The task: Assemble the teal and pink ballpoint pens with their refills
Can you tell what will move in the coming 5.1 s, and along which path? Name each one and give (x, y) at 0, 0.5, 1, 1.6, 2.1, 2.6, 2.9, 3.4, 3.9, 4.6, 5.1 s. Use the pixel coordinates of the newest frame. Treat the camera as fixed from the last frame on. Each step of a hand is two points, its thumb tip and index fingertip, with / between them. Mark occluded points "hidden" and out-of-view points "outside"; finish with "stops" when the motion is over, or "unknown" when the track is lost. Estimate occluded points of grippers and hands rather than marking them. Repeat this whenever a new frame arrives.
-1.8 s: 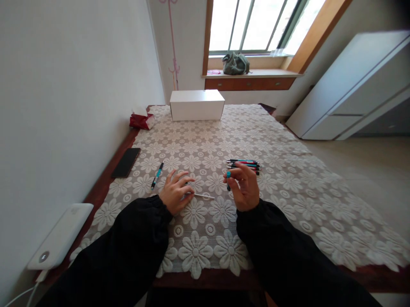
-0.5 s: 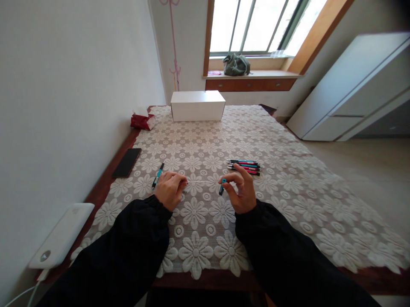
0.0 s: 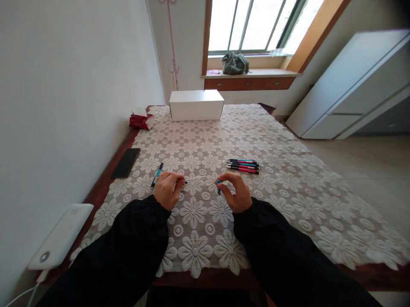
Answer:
teal pen barrel: (218, 187) (219, 186) (214, 190) (210, 193) (210, 194) (207, 195) (214, 190) (211, 191) (211, 191) (210, 191) (209, 194)
white pen refill: (199, 177) (200, 184) (201, 190) (198, 191) (198, 193) (197, 195) (197, 187) (197, 190) (197, 189) (198, 189) (198, 192)
left hand: (182, 181)/(183, 182) (185, 183)/(187, 185) (192, 189)/(194, 190) (194, 191)/(193, 192) (194, 193)/(192, 194) (196, 196)/(196, 190) (182, 194)/(186, 188) (185, 188)/(186, 189) (187, 189)/(189, 189) (190, 189)/(191, 191) (193, 192)/(195, 191)
right hand: (218, 184)/(219, 179) (214, 187)/(212, 187) (211, 192)/(206, 190) (206, 195)/(202, 194) (205, 196)/(201, 195) (206, 196)/(199, 196) (209, 192)/(204, 191) (209, 192)/(203, 192) (210, 192)/(204, 191) (209, 193)/(203, 192) (206, 196)/(201, 192)

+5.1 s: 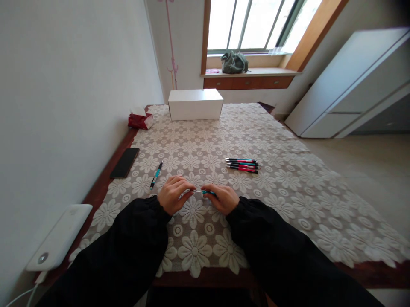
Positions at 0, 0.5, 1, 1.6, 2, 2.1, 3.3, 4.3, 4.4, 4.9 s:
white pen refill: (198, 191) (210, 175) (202, 184) (201, 185) (200, 187) (200, 187) (198, 190) hidden hidden hidden
black pen grip section: hidden (181, 181) (182, 179) (186, 184) (187, 185) (187, 185) (190, 189) (190, 193) stops
left hand: (192, 191)/(194, 191) (181, 185)/(186, 173) (183, 180)/(186, 178) (188, 186)/(191, 184) (189, 187)/(192, 185) (189, 187)/(191, 185) (193, 192)/(192, 189) (196, 197)/(195, 194) stops
right hand: (205, 195)/(201, 191) (211, 187)/(210, 186) (208, 190)/(206, 188) (208, 189)/(204, 188) (207, 190)/(204, 189) (207, 190)/(204, 189) (207, 194)/(202, 192) (203, 196)/(199, 195) stops

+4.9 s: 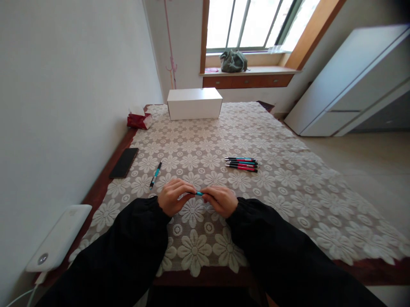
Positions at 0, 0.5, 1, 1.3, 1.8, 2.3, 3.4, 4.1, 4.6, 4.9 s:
teal pen barrel: (201, 194) (202, 194) (204, 191) (203, 191) (202, 190) (203, 189) (206, 187) (243, 171) (249, 173) (249, 173)
black pen grip section: (191, 194) (190, 193) (189, 190) (188, 189) (189, 189) (191, 188) (193, 186) (231, 168) stops
teal pen barrel: (158, 171) (158, 171) (158, 171) (158, 171) (158, 171) (158, 171) (158, 171) (160, 172) (162, 168) (175, 176)
left hand: (195, 196)/(196, 195) (195, 197)/(195, 194) (194, 194)/(192, 190) (193, 193)/(192, 191) (188, 185)/(186, 193) (189, 186)/(186, 192) (189, 186)/(188, 188) (163, 175)/(165, 168) (161, 174)/(165, 163) (175, 181)/(177, 171)
right hand: (203, 196)/(198, 197) (203, 196)/(201, 197) (202, 195)/(202, 190) (203, 194)/(203, 190) (205, 192)/(203, 190) (205, 191)/(204, 190) (207, 188)/(205, 187) (246, 172)/(245, 169) (219, 179)/(220, 181) (211, 189)/(211, 190)

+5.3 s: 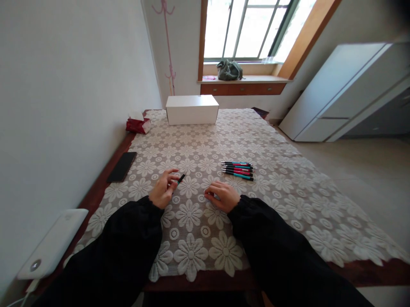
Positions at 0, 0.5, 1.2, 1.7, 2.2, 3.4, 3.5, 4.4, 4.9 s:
teal pen barrel: (179, 180) (201, 197) (199, 198) (198, 201) (199, 196) (199, 197) (199, 197) (199, 196) (204, 191)
black pen grip section: hidden (184, 190) (188, 197) (189, 201) (189, 196) (187, 196) (188, 197) (187, 196) (185, 190)
left hand: (177, 183)/(177, 172) (192, 196)/(183, 189) (192, 202)/(191, 200) (190, 199)/(187, 207) (189, 196)/(189, 199) (191, 199)/(190, 196) (193, 202)/(191, 197) (189, 195)/(188, 199) (185, 192)/(190, 191)
right hand: (205, 195)/(205, 197) (198, 203)/(200, 199) (201, 200)/(203, 201) (200, 203)/(199, 202) (201, 200)/(201, 200) (202, 199)/(200, 199) (201, 199)/(201, 199) (202, 198)/(201, 198) (207, 193)/(203, 192)

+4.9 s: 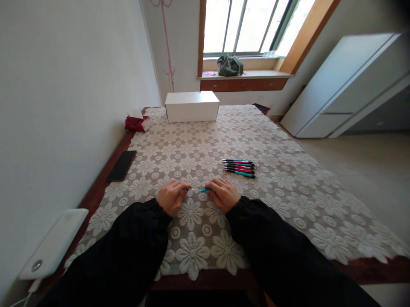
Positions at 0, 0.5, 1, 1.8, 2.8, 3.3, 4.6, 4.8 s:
teal pen barrel: (206, 190) (209, 189) (208, 190) (207, 192) (210, 188) (211, 190) (215, 182) (210, 186)
black pen grip section: (186, 188) (178, 187) (179, 186) (178, 186) (182, 188) stops
left hand: (186, 191)/(191, 190) (182, 187)/(183, 187) (181, 186)/(184, 186) (181, 187)/(184, 187) (185, 189)/(188, 189) stops
right hand: (209, 191)/(205, 191) (212, 189)/(207, 188) (214, 191)/(203, 192) (211, 190)/(204, 191) (212, 187)/(206, 184) (208, 192)/(208, 195) (216, 184)/(214, 182) (213, 187)/(211, 187)

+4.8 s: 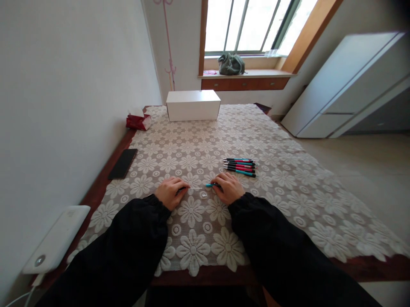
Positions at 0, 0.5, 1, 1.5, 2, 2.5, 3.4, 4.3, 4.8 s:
left hand: (187, 189)/(189, 189) (190, 193)/(193, 193) (189, 190)/(191, 189) (182, 186)/(184, 184) (178, 188)/(180, 186) (187, 192)/(191, 192) (178, 186)/(180, 184) (192, 197)/(191, 194) (192, 197)/(192, 198)
right hand: (214, 186)/(212, 186) (206, 192)/(205, 192) (207, 190)/(207, 192) (212, 188)/(211, 189) (212, 188)/(211, 189) (210, 188)/(209, 189) (210, 189)/(208, 190) (212, 184)/(211, 186) (208, 194)/(206, 193)

